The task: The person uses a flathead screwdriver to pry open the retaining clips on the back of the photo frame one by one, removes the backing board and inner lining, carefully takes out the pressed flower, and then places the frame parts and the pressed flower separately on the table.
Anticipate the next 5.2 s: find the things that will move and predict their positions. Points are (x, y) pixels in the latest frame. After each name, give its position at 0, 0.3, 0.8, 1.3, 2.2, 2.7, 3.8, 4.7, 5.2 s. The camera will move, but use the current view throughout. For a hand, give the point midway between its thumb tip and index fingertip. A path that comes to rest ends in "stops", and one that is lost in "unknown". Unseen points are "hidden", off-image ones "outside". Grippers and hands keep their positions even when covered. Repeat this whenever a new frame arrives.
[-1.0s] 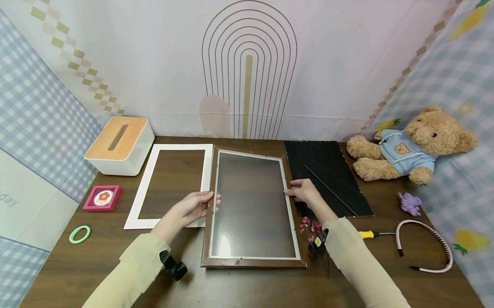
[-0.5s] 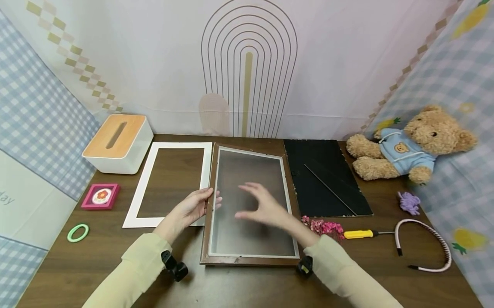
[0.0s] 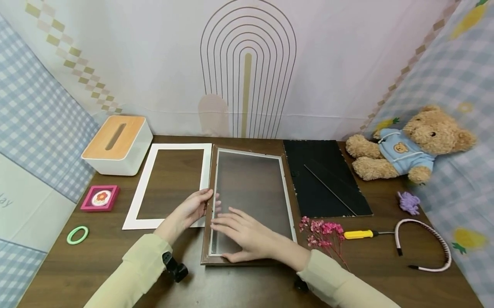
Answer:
brown wooden photo frame: (251, 204) (248, 202) (248, 201) (247, 199) (251, 215) (250, 238) (254, 244) stops
clear plastic sheet: (251, 204) (249, 201) (248, 200) (249, 195) (292, 172) (280, 188) (250, 157) (259, 164) (261, 163)
left hand: (218, 191) (214, 189) (212, 190) (214, 192) (212, 207) (207, 230) (211, 243) (211, 242) (197, 224)
right hand: (221, 240) (248, 233) (293, 235) (291, 213) (350, 172) (328, 173) (292, 150) (298, 156) (301, 156)

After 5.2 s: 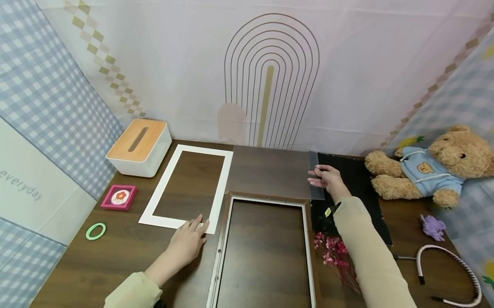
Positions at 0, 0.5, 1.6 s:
clear plastic sheet: (276, 173) (268, 172) (263, 171)
white mat board: (191, 187) (184, 190) (182, 189)
right hand: (317, 168) (310, 169) (307, 174)

